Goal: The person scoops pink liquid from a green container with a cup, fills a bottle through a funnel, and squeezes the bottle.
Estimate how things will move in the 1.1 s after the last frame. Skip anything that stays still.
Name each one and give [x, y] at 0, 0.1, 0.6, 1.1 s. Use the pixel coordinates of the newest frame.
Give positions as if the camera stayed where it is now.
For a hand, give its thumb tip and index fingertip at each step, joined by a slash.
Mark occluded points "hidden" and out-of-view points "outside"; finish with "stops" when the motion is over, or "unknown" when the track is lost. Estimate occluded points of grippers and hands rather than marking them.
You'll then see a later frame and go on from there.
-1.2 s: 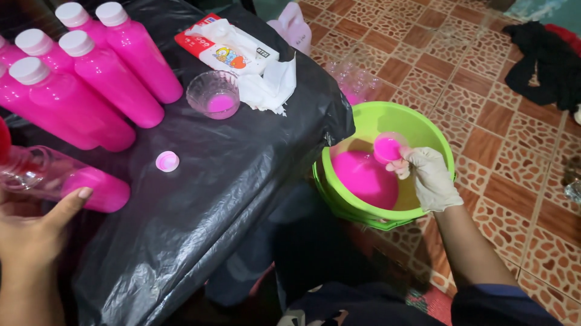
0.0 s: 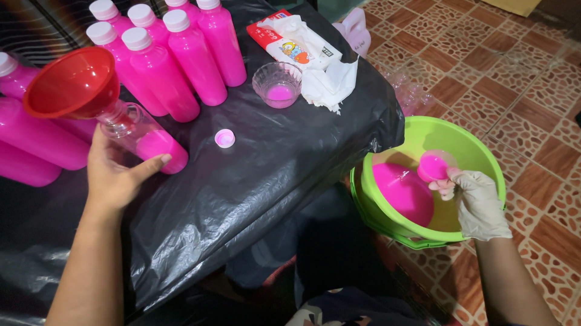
left hand: [166, 157]/[131, 114] [168, 153]/[128, 111] [169, 147]/[121, 115] [165, 147]/[140, 130]

